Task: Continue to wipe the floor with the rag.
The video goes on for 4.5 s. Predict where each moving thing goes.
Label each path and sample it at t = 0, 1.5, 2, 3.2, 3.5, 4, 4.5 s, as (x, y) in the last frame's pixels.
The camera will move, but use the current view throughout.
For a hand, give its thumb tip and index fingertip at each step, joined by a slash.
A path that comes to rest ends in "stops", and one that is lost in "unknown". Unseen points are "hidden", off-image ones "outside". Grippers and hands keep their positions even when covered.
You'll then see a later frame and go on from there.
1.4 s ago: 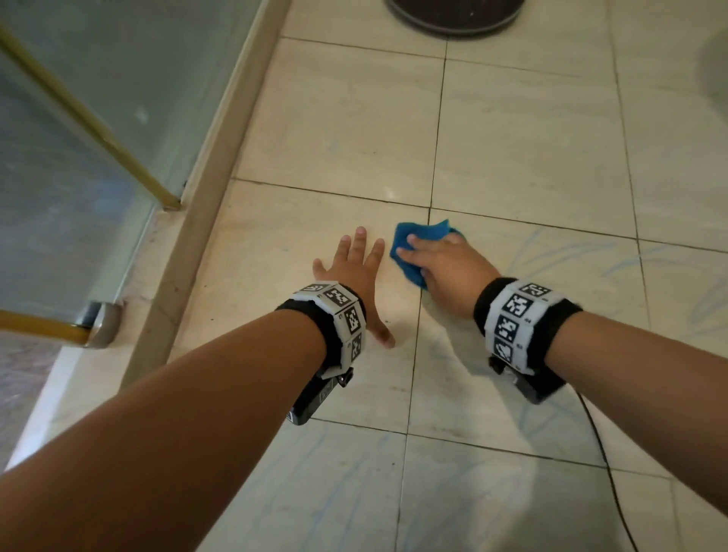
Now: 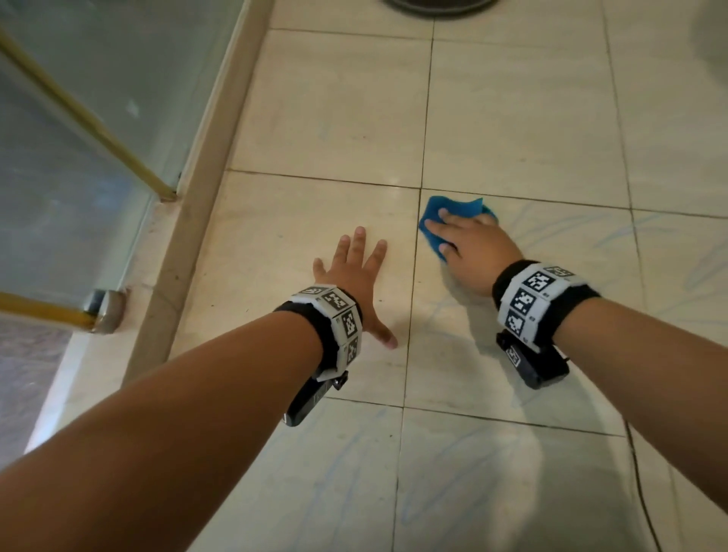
blue rag: (450, 221) (421, 296) (437, 273) (421, 287) (422, 350) (466, 314) (436, 314)
left hand: (392, 347)/(381, 239) (402, 356)/(387, 249) (393, 367)/(392, 254) (367, 380)/(366, 266) (368, 380)/(367, 266) (402, 356)/(415, 250) (414, 355)/(415, 246)
right hand: (443, 240)/(428, 216) (423, 302)/(398, 280) (434, 272)/(418, 248) (415, 286)/(409, 267) (419, 344)/(395, 323) (469, 316)/(454, 283) (443, 323)/(419, 287)

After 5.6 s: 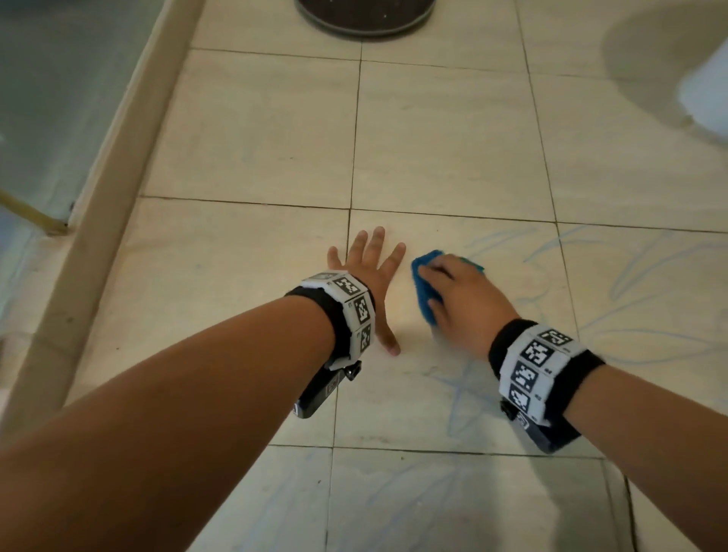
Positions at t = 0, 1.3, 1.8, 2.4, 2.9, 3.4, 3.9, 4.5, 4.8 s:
blue rag: (430, 283) (479, 232) (466, 245) (530, 230) (501, 244) (503, 253) (491, 260) (422, 301) (451, 282)
left hand: (395, 353)/(400, 241) (393, 357)/(397, 243) (395, 354)/(400, 240) (396, 356)/(401, 240) (396, 355)/(400, 241) (395, 355)/(400, 241) (398, 356)/(395, 248) (388, 387)/(389, 271) (388, 388)/(389, 270)
right hand: (431, 295)/(421, 267) (480, 253)/(462, 219) (463, 268)/(449, 234) (525, 243)/(517, 213) (499, 264)/(483, 235) (510, 269)/(494, 239) (491, 276)/(475, 246) (429, 320)/(401, 296) (453, 293)/(440, 268)

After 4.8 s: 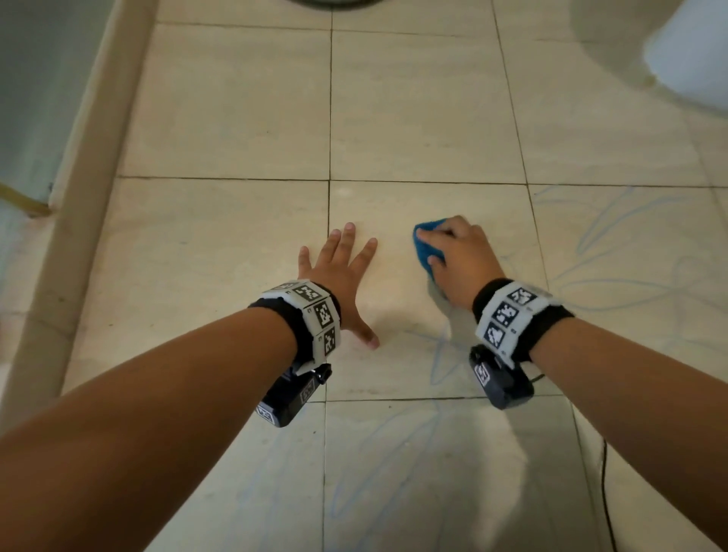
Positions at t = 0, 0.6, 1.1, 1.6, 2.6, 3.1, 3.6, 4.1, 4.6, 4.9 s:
blue rag: (430, 245) (420, 301) (443, 279) (407, 334) (451, 301) (442, 369) (449, 351) (485, 264) (478, 253) (502, 240)
left hand: (374, 346)/(370, 237) (377, 354)/(373, 243) (374, 365)/(377, 250) (373, 365)/(378, 250) (372, 366)/(376, 250) (401, 377)/(411, 261) (400, 375)/(408, 262) (410, 347)/(409, 240) stops
right hand: (431, 255)/(419, 232) (422, 302)/(398, 282) (444, 282)/(426, 255) (413, 337)/(383, 320) (448, 296)/(432, 273) (438, 373)/(413, 345) (457, 350)/(425, 332) (490, 266)/(473, 240) (483, 252)/(466, 226) (507, 243)/(491, 218)

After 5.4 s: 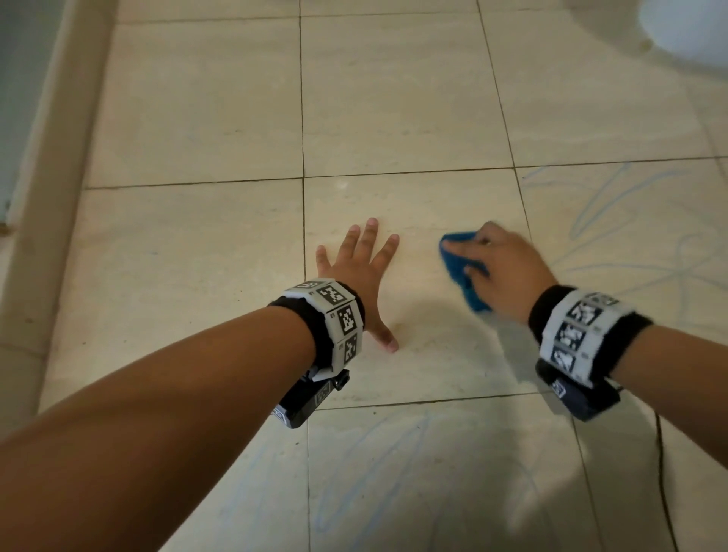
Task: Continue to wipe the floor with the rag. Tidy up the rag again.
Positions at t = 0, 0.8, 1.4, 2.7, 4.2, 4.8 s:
blue rag: (462, 265) (486, 303) (498, 282) (514, 326) (468, 183) (431, 215)
left hand: (392, 349)/(392, 233) (393, 350)/(394, 233) (402, 382)/(411, 260) (403, 381)/(412, 260) (429, 186)/(410, 161) (407, 256)/(391, 227)
right hand: (467, 265)/(446, 243) (494, 305)/(467, 280) (506, 284)/(483, 265) (516, 325)/(492, 298) (483, 151)/(490, 132) (474, 157)/(469, 147)

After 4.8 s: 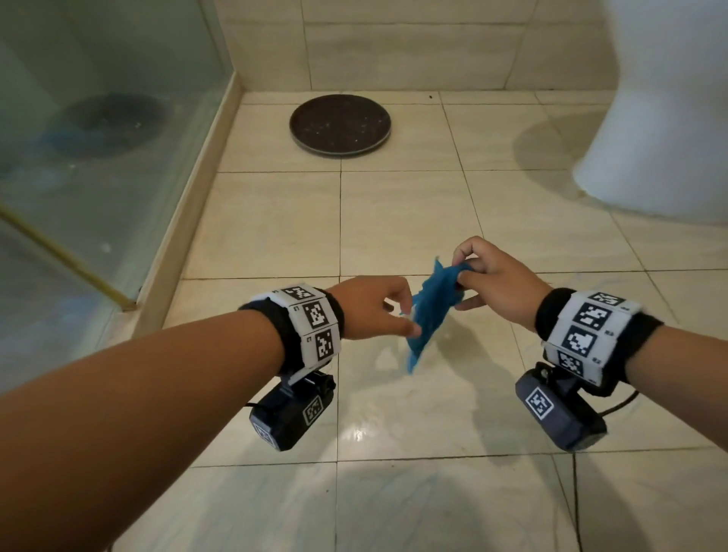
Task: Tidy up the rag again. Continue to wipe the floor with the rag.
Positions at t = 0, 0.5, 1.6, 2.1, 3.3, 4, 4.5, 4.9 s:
blue rag: (433, 305) (412, 326) (436, 315) (504, 309) (525, 289) (515, 273) (527, 269) (539, 263)
left hand: (419, 330)/(408, 312) (409, 304)/(401, 299) (429, 312)/(435, 288) (470, 310)/(454, 275) (493, 364)/(476, 289) (501, 324)/(484, 257) (498, 335)/(484, 261) (497, 336)/(484, 260)
right hand: (458, 272)/(454, 267) (462, 269)/(461, 264) (456, 298)/(445, 283) (512, 300)/(505, 276) (530, 311)/(508, 282) (512, 290)/(499, 265) (526, 279)/(515, 264) (534, 277)/(521, 258)

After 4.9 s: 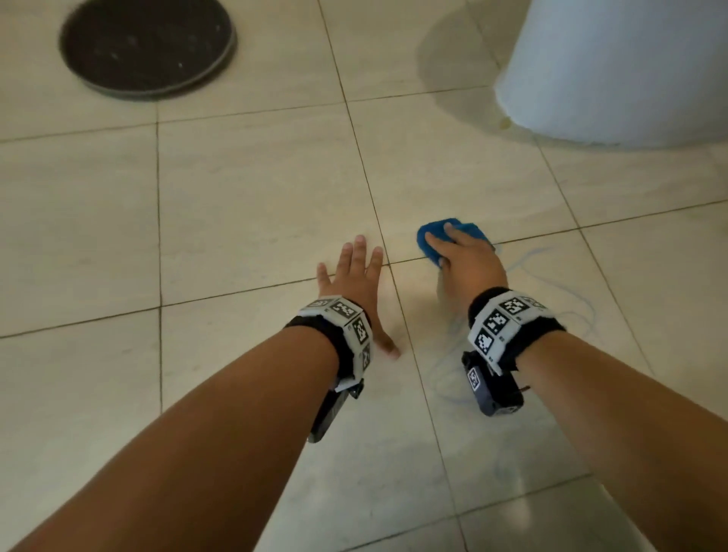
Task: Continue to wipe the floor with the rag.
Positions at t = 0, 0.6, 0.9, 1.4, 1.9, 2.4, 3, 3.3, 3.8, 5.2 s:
blue rag: (448, 239) (455, 247) (464, 255) (455, 285) (486, 247) (461, 279) (452, 323) (436, 339) (470, 316) (475, 340)
left hand: (394, 357)/(375, 246) (393, 357)/(375, 246) (393, 358)/(376, 249) (415, 380)/(397, 267) (414, 380)/(400, 265) (413, 379)/(399, 265) (410, 381)/(398, 273) (404, 396)/(392, 287) stops
right hand: (443, 261)/(426, 233) (460, 262)/(442, 236) (462, 266)/(447, 245) (455, 304)/(438, 279) (487, 257)/(472, 236) (453, 301)/(447, 268) (457, 335)/(445, 303) (440, 361)/(420, 333) (468, 327)/(456, 301) (477, 353)/(460, 325)

